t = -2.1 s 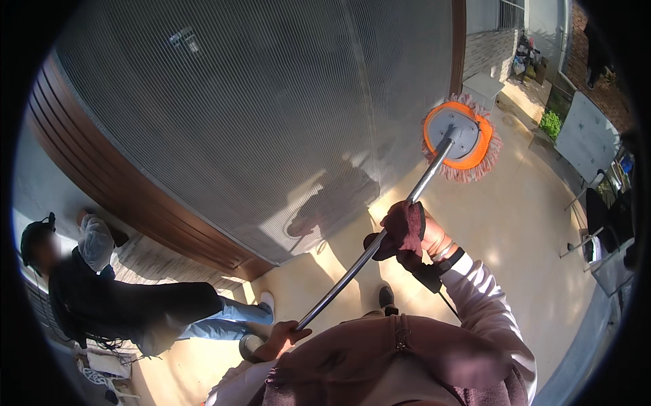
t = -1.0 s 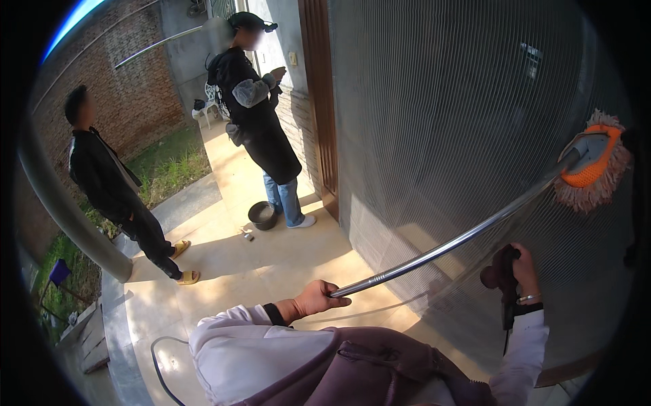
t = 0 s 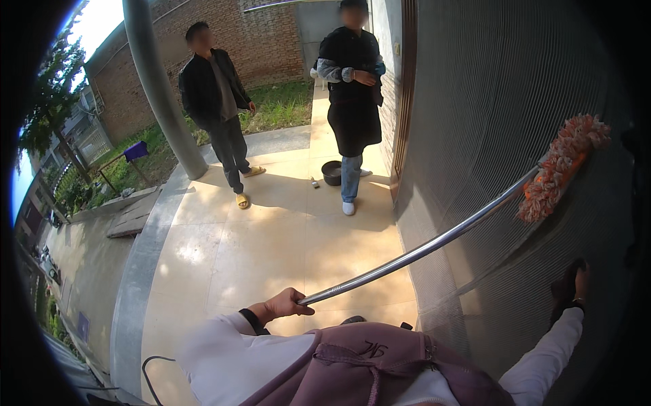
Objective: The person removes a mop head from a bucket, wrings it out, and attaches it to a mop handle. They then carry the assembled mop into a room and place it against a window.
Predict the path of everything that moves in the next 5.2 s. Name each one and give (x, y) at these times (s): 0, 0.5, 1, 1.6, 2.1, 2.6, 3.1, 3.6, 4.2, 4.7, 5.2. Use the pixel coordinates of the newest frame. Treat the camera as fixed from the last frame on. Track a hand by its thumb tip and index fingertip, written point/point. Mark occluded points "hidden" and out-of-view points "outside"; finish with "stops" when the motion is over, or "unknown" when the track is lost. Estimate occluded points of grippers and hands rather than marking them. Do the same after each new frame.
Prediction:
orange mop with metal handle: (464, 226) (417, 255) (441, 288) (497, 275) (513, 263) (530, 248) (548, 233) (559, 211) (547, 188) (539, 167) (523, 155)
dark purple cleaning cloth: (566, 286) (524, 250) (598, 331) (586, 350) (545, 350) (517, 347) (542, 324) (557, 308) (564, 246) (553, 196) (535, 174)
striped mesh door curtain: (580, 244) (586, 281) (514, 380) (517, 398) (499, 405) hidden hidden hidden hidden hidden hidden
left hand: (314, 312)/(302, 313) (281, 334)/(270, 333) (344, 322)/(332, 321) (438, 294)/(428, 294) (461, 278)/(452, 277) (496, 259)/(489, 258) (524, 243)/(519, 244) (550, 228)/(546, 229) (546, 209)/(542, 213) (547, 192)/(543, 196) (536, 178)/(535, 182)
right hand: (577, 264)/(582, 257) (551, 241)/(554, 231) unknown

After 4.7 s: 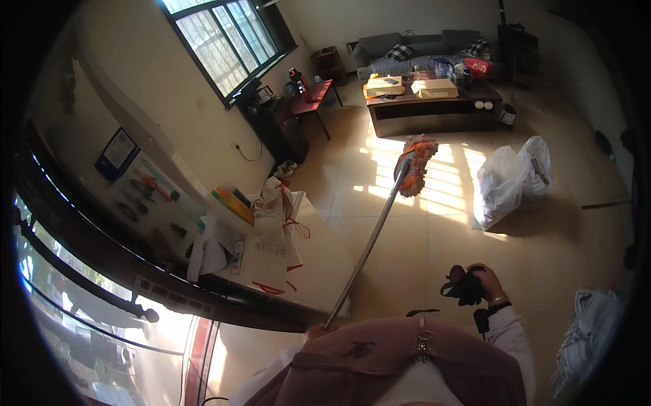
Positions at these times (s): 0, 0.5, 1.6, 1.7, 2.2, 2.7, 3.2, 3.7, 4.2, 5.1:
orange mop with metal handle: (378, 226) (367, 183) (310, 118) (305, 113) (286, 89) (281, 64) (270, 47) (282, 51) (291, 66) (265, 61)
dark purple cleaning cloth: (464, 284) (438, 213) (377, 128) (374, 124) (329, 95) (322, 94) stops
left hand: (334, 326)/(328, 329) (361, 260)/(356, 271) (335, 149)/(336, 153) (330, 141)/(330, 142) (314, 110)/(314, 112) (300, 87)/(297, 89) (308, 97)/(307, 99) (313, 95)/(316, 100) (311, 92)/(313, 95) (331, 101)/(331, 103)
right hand: (473, 274)/(467, 271) (429, 177)/(425, 178) (364, 95)/(363, 98) (360, 92)/(359, 95) (321, 71)/(324, 70) (290, 75)/(289, 78) (278, 42)/(276, 44) (273, 32)/(268, 32) (291, 57)/(284, 57) (294, 62)/(289, 63)

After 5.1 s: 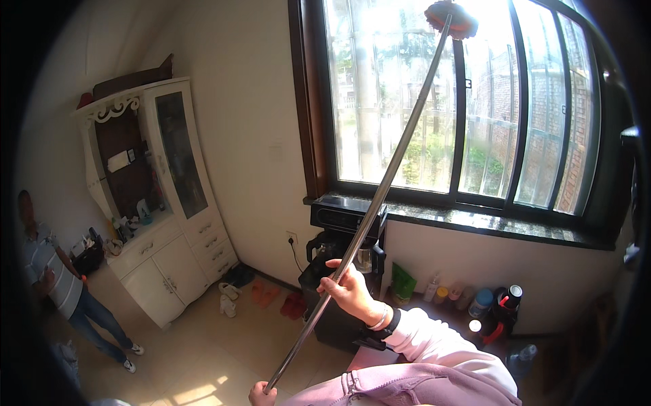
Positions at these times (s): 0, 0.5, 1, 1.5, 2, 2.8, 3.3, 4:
orange mop with metal handle: (381, 195) (387, 187) (424, 191) (466, 287) (470, 360) (511, 345) (504, 375) (510, 377)
left hand: (278, 385)/(271, 381) (288, 381)/(282, 378) (300, 378)/(292, 377) (306, 387)/(301, 388) (301, 402)/(299, 401) (307, 405)/(304, 402) outside/(334, 405) outside
right hand: (323, 280)/(328, 265) (333, 270)/(337, 254) (363, 272)/(368, 255) (426, 311)/(432, 294) (506, 321)/(499, 319) (508, 338)/(502, 338) (534, 344)/(530, 344) (551, 336)/(544, 330)

